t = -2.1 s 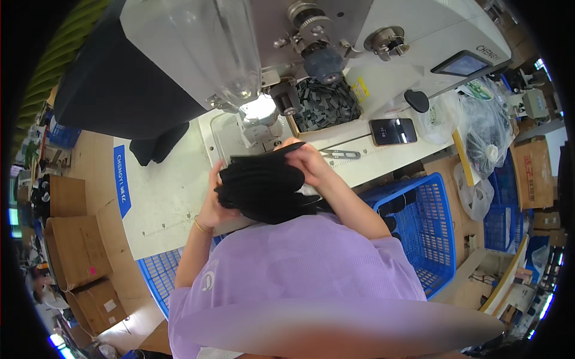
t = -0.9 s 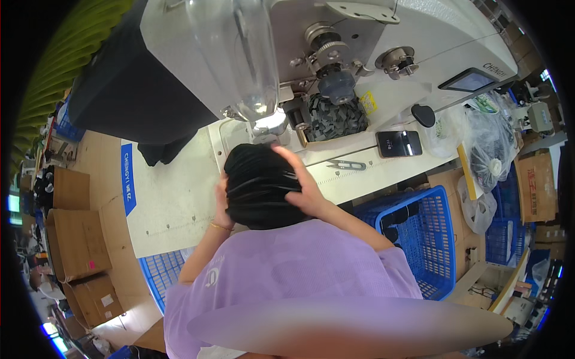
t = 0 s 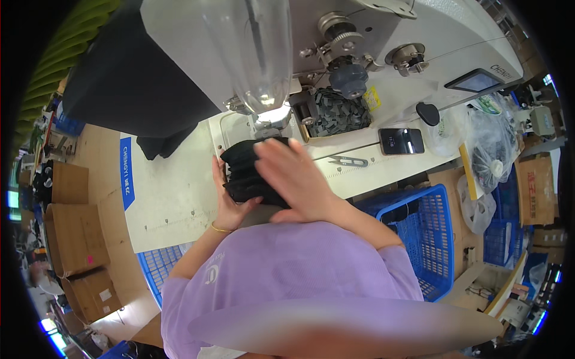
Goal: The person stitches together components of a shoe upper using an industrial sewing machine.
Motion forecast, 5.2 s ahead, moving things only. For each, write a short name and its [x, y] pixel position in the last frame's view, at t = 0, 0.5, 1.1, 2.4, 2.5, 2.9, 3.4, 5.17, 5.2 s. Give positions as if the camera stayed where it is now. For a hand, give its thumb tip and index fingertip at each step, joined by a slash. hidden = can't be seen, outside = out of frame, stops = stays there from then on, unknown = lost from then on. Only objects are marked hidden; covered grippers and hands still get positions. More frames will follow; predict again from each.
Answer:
thick stack of black fabric pieces: [250, 171] [266, 173] [270, 177] [261, 183] [264, 183] [275, 178] [321, 200] [278, 205] [276, 204]
left hand: [264, 201]/[215, 157] [260, 196]/[247, 157] [267, 208]/[230, 150] [265, 208]/[220, 154] [265, 207]/[223, 152] [255, 209]/[263, 165] [275, 209]/[283, 162] [273, 186]/[254, 161] [270, 185]/[252, 161]
right hand: [270, 212]/[261, 162] [290, 194]/[278, 143] [282, 188]/[298, 129] [287, 194]/[254, 155] [290, 192]/[261, 153] [290, 196]/[292, 142] [296, 208]/[293, 171] [282, 219]/[270, 210] [282, 217]/[271, 210]

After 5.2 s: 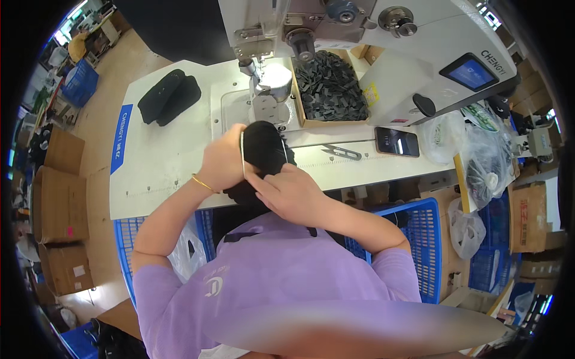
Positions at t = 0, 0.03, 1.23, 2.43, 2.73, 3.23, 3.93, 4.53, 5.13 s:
thick stack of black fabric pieces: [262, 156] [261, 156] [390, 204] [373, 243] [382, 248] [376, 240] hidden hidden hidden
white rubber band: [243, 154] [242, 154] [321, 207] [371, 243] hidden hidden hidden hidden hidden
small stack of black fabric pieces: [169, 97] [169, 97] [169, 97] [169, 97] [169, 97] [178, 117] [238, 148] [249, 136] [256, 135]
left hand: [261, 161]/[246, 134] [258, 159]/[243, 134] [325, 194]/[323, 155] [238, 154]/[242, 151] [135, 78]/[127, 77] [176, 120]/[176, 118] [246, 174]/[245, 125] [252, 176]/[222, 115] [251, 147]/[248, 141]
right hand: [265, 195]/[254, 182] [266, 194]/[255, 183] [336, 216]/[360, 176] [367, 245]/[370, 253] [378, 252]/[388, 258] [300, 203]/[302, 190] [271, 171]/[259, 127] [279, 186]/[301, 125] [328, 112]/[329, 108]

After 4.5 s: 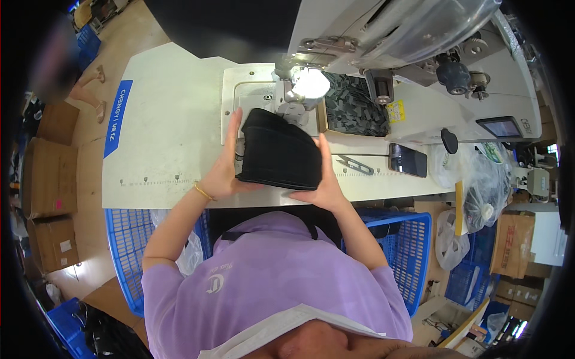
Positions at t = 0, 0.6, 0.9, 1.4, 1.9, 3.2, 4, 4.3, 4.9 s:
small stack of black fabric pieces: [279, 153] [294, 155] [302, 156] stops
black mesh shoe tongue: hidden hidden [283, 153] [293, 153] [284, 155] [297, 111] [298, 97] stops
small gray webbing tab: hidden hidden hidden hidden [282, 151] [288, 110] [288, 83] [289, 89] [292, 104]
left hand: [264, 181]/[239, 110] [268, 151]/[262, 140] [259, 141]/[242, 126] [270, 142]/[264, 117] [272, 143]/[269, 133] [281, 109]/[280, 98] [282, 83]/[281, 74] [277, 79]/[278, 68] [277, 83]/[279, 71]
right hand: [291, 194]/[323, 133] [352, 123]/[354, 119] [344, 110]/[349, 109] [356, 100]/[357, 95] [293, 150]/[288, 150] [324, 111]/[324, 108] [331, 84]/[331, 85] stops

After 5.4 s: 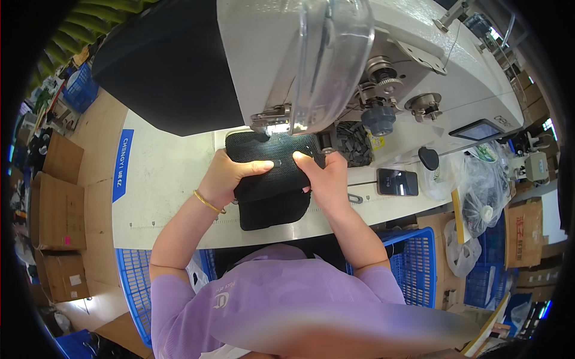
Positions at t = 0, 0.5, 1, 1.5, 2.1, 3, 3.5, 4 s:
black mesh shoe tongue: [274, 164] [269, 149] [268, 147] [264, 148] [206, 155] [198, 163] stops
black mesh shoe tongue: [273, 209] [273, 209] [273, 209] [273, 209] [273, 209] [265, 188] stops
left hand: [270, 166]/[269, 149] [262, 137]/[259, 123] [256, 133]/[254, 119] [210, 114]/[226, 112] [229, 163]/[212, 147] [255, 185]/[252, 172] [258, 187]/[256, 177] [263, 188]/[263, 186]
right hand: [296, 157]/[296, 152] [303, 134]/[303, 140] [302, 126]/[304, 137] [348, 135]/[349, 138] [331, 144]/[336, 140] [336, 145]/[338, 142] [337, 135]/[340, 133] [280, 193]/[280, 192]

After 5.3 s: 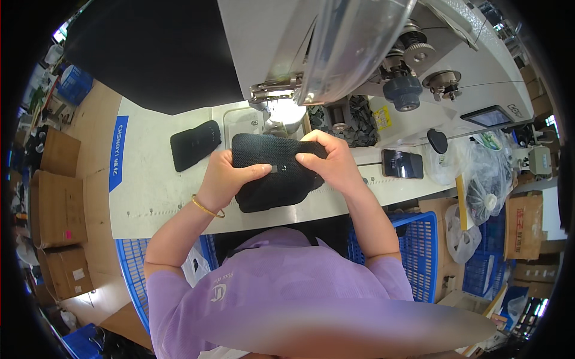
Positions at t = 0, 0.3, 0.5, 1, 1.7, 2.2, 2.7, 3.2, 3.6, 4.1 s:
black mesh shoe tongue: [279, 165] [275, 158] [274, 141] [272, 128] [271, 126] [272, 126] [276, 139] [275, 141] [272, 130] [272, 126]
small gray webbing tab: [273, 169] [270, 160] [270, 138] [269, 111] hidden hidden [263, 138] [276, 139] [272, 120] hidden
left hand: [266, 169]/[265, 162] [263, 160]/[262, 152] [263, 140]/[263, 131] [261, 115]/[260, 103] [254, 110]/[255, 96] [256, 112]/[259, 104] [264, 143]/[269, 132] [271, 140]/[268, 132] [263, 121]/[261, 114] [261, 112]/[261, 106]
right hand: [298, 156]/[302, 152] [299, 154]/[297, 138] [304, 138]/[305, 129] [302, 109]/[306, 104] [307, 105]/[305, 102] [303, 104]/[305, 102] [300, 139]/[302, 135] [298, 140]/[301, 136] [296, 127]/[299, 118] [300, 126]/[298, 109]

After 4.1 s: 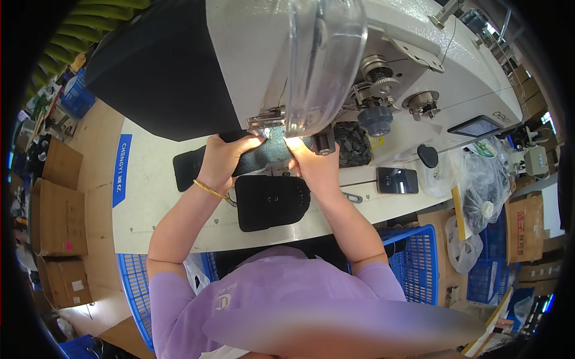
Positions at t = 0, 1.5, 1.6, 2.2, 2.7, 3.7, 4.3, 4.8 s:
black mesh shoe tongue: [269, 150] [196, 163] stops
black mesh shoe tongue: [272, 200] [272, 200] [268, 197] [264, 194] [266, 194] [264, 184] [263, 160] [270, 148]
small gray webbing tab: hidden hidden hidden hidden [272, 192] [266, 184] [264, 157] [263, 135]
left hand: [258, 137]/[258, 131] [249, 190]/[242, 167] [253, 190]/[244, 173] [251, 183]/[246, 176] [265, 190]/[262, 188] [259, 185]/[260, 178] [256, 158]/[258, 144] [254, 133]/[258, 130]
right hand: [295, 149]/[293, 133] [323, 140]/[326, 137] [325, 137]/[328, 135] [347, 136]/[350, 134] [274, 191]/[273, 190] [299, 176]/[294, 170] [296, 155]/[296, 154] [303, 127]/[303, 129]

